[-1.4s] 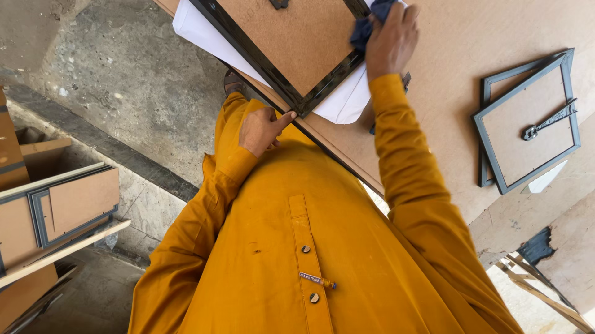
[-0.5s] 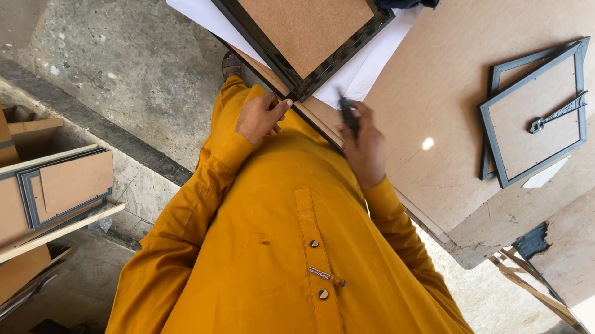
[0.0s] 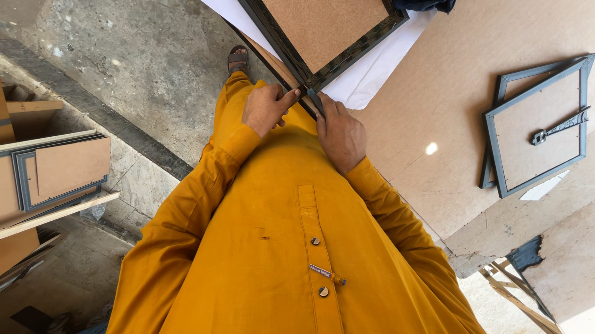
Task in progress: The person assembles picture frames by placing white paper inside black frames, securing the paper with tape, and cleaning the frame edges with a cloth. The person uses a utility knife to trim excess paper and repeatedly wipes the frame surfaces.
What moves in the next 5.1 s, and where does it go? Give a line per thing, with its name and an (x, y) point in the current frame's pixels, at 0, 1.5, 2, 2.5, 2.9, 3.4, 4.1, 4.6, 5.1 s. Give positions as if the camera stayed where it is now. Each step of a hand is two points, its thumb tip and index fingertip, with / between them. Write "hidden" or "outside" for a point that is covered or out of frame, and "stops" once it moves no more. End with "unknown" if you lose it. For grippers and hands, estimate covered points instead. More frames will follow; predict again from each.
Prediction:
black picture frame with stand: (316, 20) (321, 24) (354, 74) (374, 62) (374, 62) (374, 62) (374, 62) (362, 44) (367, 51)
utility knife: (318, 104) outside outside (361, 36) (352, 28) (344, 25) outside outside outside
roll of black tape: hidden (212, 76) (256, 73) (268, 71) (261, 73) (259, 71) (244, 64) (236, 72) (236, 71)
left hand: (299, 91)/(283, 110) (219, 58)/(223, 74) (262, 51)/(258, 74) (276, 60)/(268, 75) (269, 70)/(267, 69) (268, 68)/(268, 61) (253, 76)/(249, 64) (256, 70)/(247, 73) (256, 68)/(245, 75)
right hand: (319, 116)/(323, 93) outside (308, 27)/outside (288, 59)/(287, 51) (285, 50)/(282, 36) (281, 46)/(282, 41) outside outside outside

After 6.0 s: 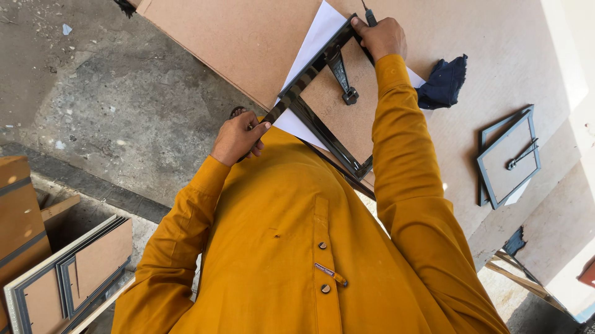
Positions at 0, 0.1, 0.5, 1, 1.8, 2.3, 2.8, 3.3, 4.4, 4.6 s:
black picture frame with stand: (351, 97) (353, 99) (350, 114) (343, 115) (341, 114) (344, 113) (344, 119) (338, 118) (347, 115) (348, 116)
dark blue cloth: (443, 84) (443, 84) (443, 84) (432, 90) (346, 20) (280, 63) (279, 71) (275, 95) (293, 65) (290, 76)
utility knife: (370, 18) (383, 15) (402, 106) (388, 171) stops
left hand: (267, 125)/(257, 134) (268, 123)/(256, 133) (273, 120)/(260, 135) (273, 113)/(242, 132) (274, 117)/(247, 138) (275, 120)/(245, 133) (278, 121)/(248, 134) (276, 117)/(246, 130) (272, 117)/(257, 124) (272, 117)/(255, 126)
right hand: (353, 20)/(365, 43) (353, 19)/(372, 44) (367, 89)/(389, 93) (430, 87)/(447, 83) (340, 31)/(356, 18) (274, 103)/(285, 81) (295, 98)/(289, 81) (279, 116)/(278, 106) (262, 116)/(284, 72) (258, 125)/(272, 81)

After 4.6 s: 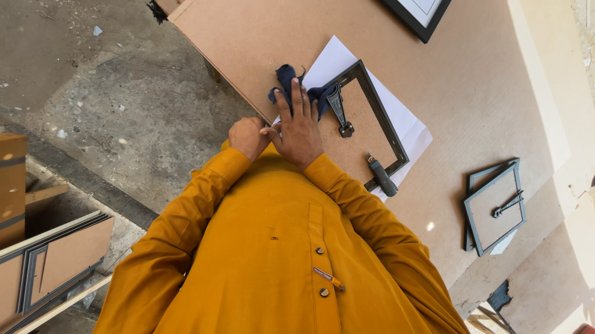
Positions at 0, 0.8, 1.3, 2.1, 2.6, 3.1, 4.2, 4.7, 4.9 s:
dark blue cloth: (296, 86) (429, 83) stops
utility knife: (381, 175) (381, 175) (381, 175) (381, 175) (381, 175) (381, 162) (311, 143) (340, 125) (349, 103)
left hand: (275, 126)/(258, 132) (285, 127)/(256, 137) (285, 125)/(256, 139) (288, 125)/(257, 138) (287, 125)/(258, 136) (287, 124)/(259, 138) (283, 119)/(261, 134) (265, 103)/(261, 123) (256, 99)/(256, 118)
right hand: (260, 127)/(279, 90) (373, 113)/(380, 98) (335, 108)/(349, 106) (353, 125)/(359, 126) (351, 123)/(362, 124) (374, 182)/(390, 168) (315, 155)/(319, 139) (324, 131)/(336, 125) (332, 108)/(351, 106)

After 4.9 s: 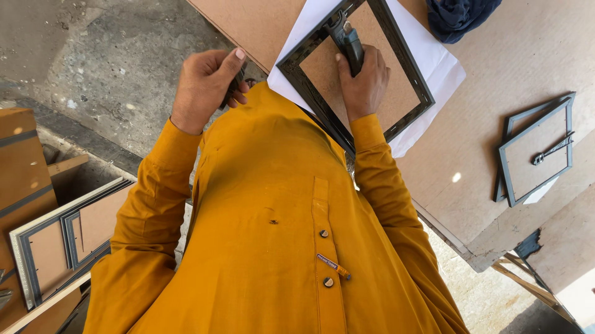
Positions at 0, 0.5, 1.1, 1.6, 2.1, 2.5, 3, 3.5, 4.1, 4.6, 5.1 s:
black picture frame with stand: (355, 71) (355, 71) (355, 71) (368, 83) (378, 83) (441, 48) outside outside outside stops
dark gray picture frame with stand: (536, 153) (536, 153) (536, 153) (536, 153) (536, 153) (536, 153) (536, 153) (536, 153) (536, 153) (514, 137) (539, 41)
utility knife: (351, 48) (417, 76) (442, 136) (448, 140) stops
roll of black tape: (232, 85) (257, 83) (293, 18) (302, 0) (301, 5) (316, 9) (339, 73) (343, 86) (353, 90) (361, 99) (314, 78)
left hand: (238, 52)/(242, 77) (267, 75)/(260, 92) (315, 44)/(313, 14) (339, 29)/outside (335, 16)/outside (341, 32)/(333, 5) (338, 102)/(360, 88) (344, 109)/(362, 99) (353, 111)/(364, 100) (364, 117)/(375, 107) (324, 97)/(317, 74)
right hand: (336, 55)/(360, 51) (400, 71)/(403, 80) (427, 145)/(440, 143) (378, 136)/(403, 134) (405, 128)/(406, 123) (445, 110)/(445, 101) outside outside (498, 161)/(491, 159) (494, 140)/(489, 138) (494, 111)/(503, 104)

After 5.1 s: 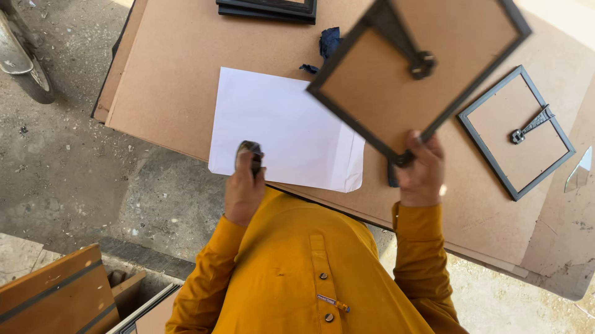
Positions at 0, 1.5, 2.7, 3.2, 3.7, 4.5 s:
dark gray picture frame with stand: (418, 65) (268, 120) stops
dark blue cloth: (328, 44) (328, 44) (328, 44) (328, 44) (309, 85) (295, 107)
roll of black tape: (248, 159) (246, 196) (261, 198) (264, 192) stops
left hand: (261, 170)/(251, 155) (257, 197)/(255, 173) (268, 198)/(267, 190) (272, 188)/(271, 193) stops
right hand: (411, 132)/(416, 124) (298, 146)/(302, 143) (323, 79)/(337, 70) (326, 75)/(338, 70) (327, 69)/(329, 61) (304, 131)/(297, 118)

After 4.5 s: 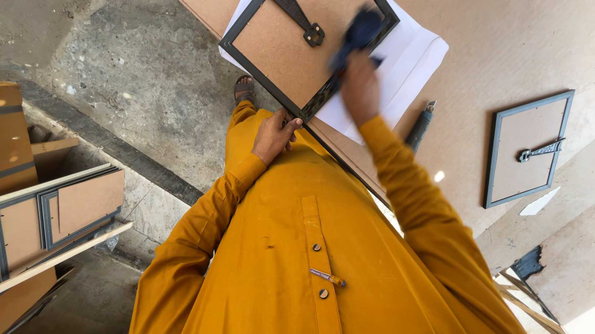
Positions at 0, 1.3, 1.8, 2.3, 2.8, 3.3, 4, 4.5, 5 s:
dark gray picture frame with stand: (310, 37) (303, 42) (306, 38) (306, 39) (293, 38) (309, 52) (287, 56) stops
dark blue cloth: (358, 39) (399, 45) stops
utility knife: (420, 128) (304, 122) (324, 115) (306, 83) outside (287, 16) (373, 75) hidden hidden
roll of black tape: (286, 122) (276, 119) (277, 118) (254, 128) (245, 110) (239, 101) (236, 107) (203, 102) (240, 95)
left hand: (300, 121)/(294, 126) (286, 114)/(285, 118) (288, 113)/(287, 119) (257, 116)/(258, 113) (249, 99)/(244, 90) (242, 100)/(242, 90) (248, 102)/(248, 94) (239, 101)/(216, 81) (259, 96)/(243, 79)
right hand: (350, 72)/(351, 53) (317, 134)/(316, 117) (329, 127)/(333, 111) (313, 98)/(319, 80) (257, 2)/outside (294, 30)/(308, 1) (269, 92)/(270, 74) outside outside

